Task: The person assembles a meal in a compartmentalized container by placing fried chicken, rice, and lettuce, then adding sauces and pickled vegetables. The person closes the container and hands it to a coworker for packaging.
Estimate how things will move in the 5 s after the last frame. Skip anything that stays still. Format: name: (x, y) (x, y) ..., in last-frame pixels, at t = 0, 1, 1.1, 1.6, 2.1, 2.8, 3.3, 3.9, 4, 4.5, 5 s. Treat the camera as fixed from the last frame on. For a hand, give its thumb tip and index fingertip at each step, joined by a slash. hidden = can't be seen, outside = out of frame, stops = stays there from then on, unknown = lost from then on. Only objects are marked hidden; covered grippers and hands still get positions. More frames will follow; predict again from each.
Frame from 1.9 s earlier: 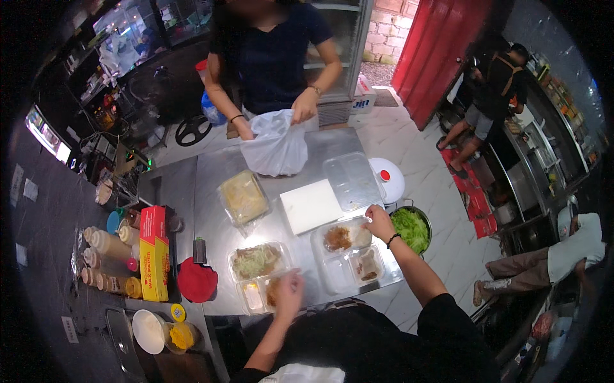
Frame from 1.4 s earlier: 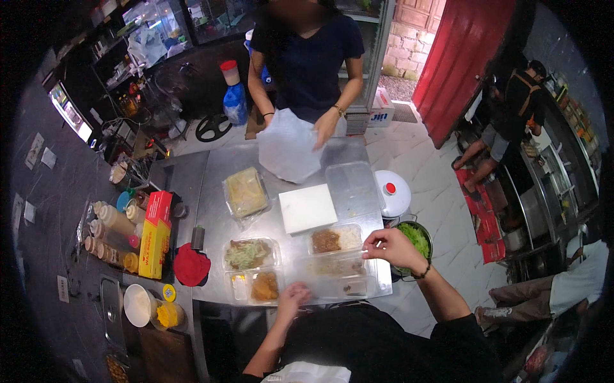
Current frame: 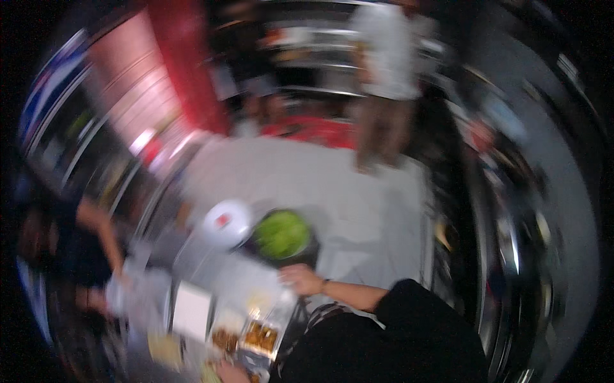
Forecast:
metal tongs with black tips: hidden hidden hidden hidden hidden hidden hidden hidden hidden (204, 307) (239, 283)
fried chicken cutlet: hidden (516, 381) (516, 381) (516, 381) (516, 381) (516, 381) outside hidden hidden (208, 360) (231, 327)
left hand: (236, 359)/(223, 354) (424, 369)/(430, 367) (429, 367)/(434, 364) (373, 354)/(370, 347) (417, 334)/(415, 329) (428, 309)/(425, 305) (435, 313)/(433, 309) (442, 329)/(442, 326) (436, 328)/(438, 326) (389, 362)/(390, 363) (402, 351)/(402, 356)

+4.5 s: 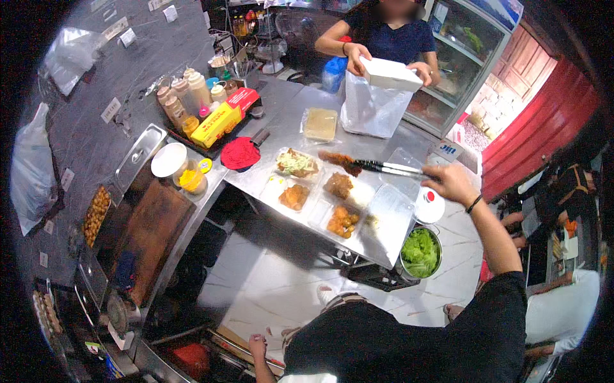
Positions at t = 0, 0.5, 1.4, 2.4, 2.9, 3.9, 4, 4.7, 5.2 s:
metal tongs with black tips: (391, 169) (389, 205) (392, 198) (316, 205) (103, 304) hidden hidden hidden hidden
fried chicken cutlet: (341, 162) (348, 193) (352, 193) (361, 195) stops
left hand: (263, 334)/(260, 334) (270, 347)/(263, 347) (272, 354)/(265, 354) (250, 345)/(248, 344) (242, 371)/(238, 370) (304, 317)/(307, 315) (316, 337)/(319, 338) (354, 306)/(358, 302) (325, 310)/(335, 305)
right hand: (426, 184)/(427, 174) (423, 214)/(414, 202) (424, 200)/(416, 192) (333, 238)/(336, 220) (119, 300)/(113, 289) (102, 338)/(98, 335) (102, 339)/(98, 336) outside outside

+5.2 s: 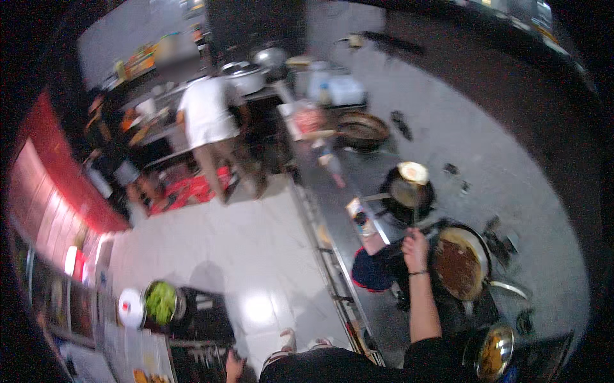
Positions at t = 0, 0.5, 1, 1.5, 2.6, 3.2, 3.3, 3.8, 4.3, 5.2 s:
long metal spatula: (414, 206) (324, 214) outside outside outside outside outside hidden hidden hidden
fried egg: (413, 173) (276, 171) (123, 378) outside outside stops
left hand: (243, 358)/(234, 353) outside outside outside outside outside outside outside outside outside
right hand: (417, 229)/(410, 230) (378, 238)/(366, 236) (203, 379)/(205, 382) outside outside outside outside outside outside outside

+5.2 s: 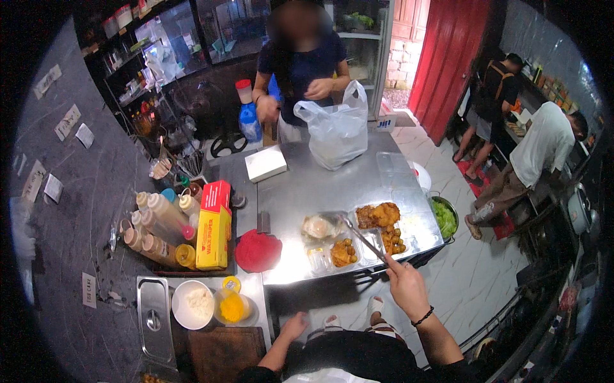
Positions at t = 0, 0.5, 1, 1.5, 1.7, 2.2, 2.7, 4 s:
long metal spatula: (365, 240) (385, 201) (361, 289) outside outside hidden hidden hidden
left hand: (309, 323)/(304, 315) (307, 324)/(299, 317) (373, 334)/(371, 330) outside outside outside outside outside
right hand: (390, 273)/(389, 258) (435, 247)/(429, 239) (415, 309)/(404, 300) (379, 367)/(361, 361) (355, 360)/(344, 354) outside outside (391, 361)/(383, 349)

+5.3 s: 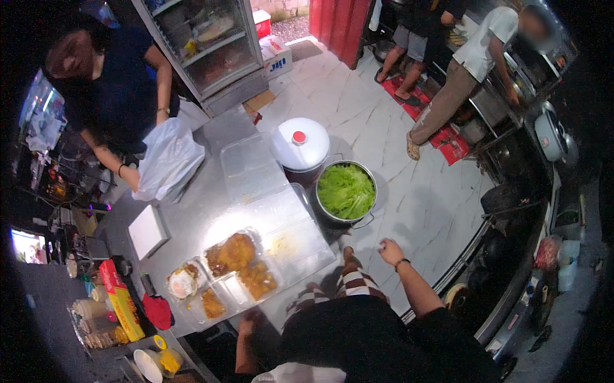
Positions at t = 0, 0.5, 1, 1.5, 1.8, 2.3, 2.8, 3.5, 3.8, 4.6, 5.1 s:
green lettuce leaf: hidden (348, 200) (351, 172) (300, 232) (286, 286) (246, 305) (277, 311) (250, 280) (258, 276) (245, 286) (247, 288)
left hand: (256, 315)/(256, 312) (310, 349)/(304, 347) (312, 308)/(302, 308) (280, 259)/(302, 248) (277, 285)/(278, 270) (233, 309)/(236, 289) (271, 320)/(269, 308) (286, 348)/(281, 342) (284, 340)/(278, 333) (94, 313)/(89, 329) (102, 320)/(91, 331)
right hand: (378, 251)/(381, 245) (347, 216)/(347, 207) (365, 180)/(365, 178) (339, 210)/(326, 214) (296, 256)/(284, 266) (263, 313)/(258, 296) (285, 301)/(285, 298) (261, 275)/(258, 263) (274, 275)/(273, 269) (240, 302)/(240, 293) (184, 319)/(178, 307)

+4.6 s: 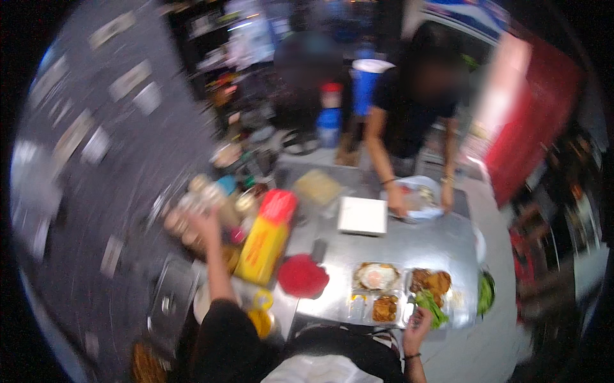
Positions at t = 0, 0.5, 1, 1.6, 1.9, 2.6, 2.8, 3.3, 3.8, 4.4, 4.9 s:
squeeze bottle of dark sauce: (199, 213) (217, 232) (326, 246) (425, 294) (467, 297) (457, 285) (457, 287) (455, 283) (466, 285) (476, 279) (475, 289)
left hand: (213, 206)/(182, 208) (224, 222)/(197, 214) (297, 240)/(294, 219) (406, 311)/(401, 267) (339, 344)/(336, 332) (317, 344)/(313, 342) (320, 342)/(317, 339) (323, 343)/(318, 339) (323, 342)/(318, 338) (322, 342)/(317, 338) (318, 342)/(315, 338)
right hand: (410, 318)/(419, 311) (365, 302)/(368, 289) (386, 304)/(412, 272) (438, 325)/(456, 293) (471, 319)/(480, 296) (474, 292)/(471, 277) (471, 291)/(470, 278) (461, 287)/(469, 273) (466, 288)/(478, 276) (475, 284)/(490, 276) (480, 295)/(493, 284)

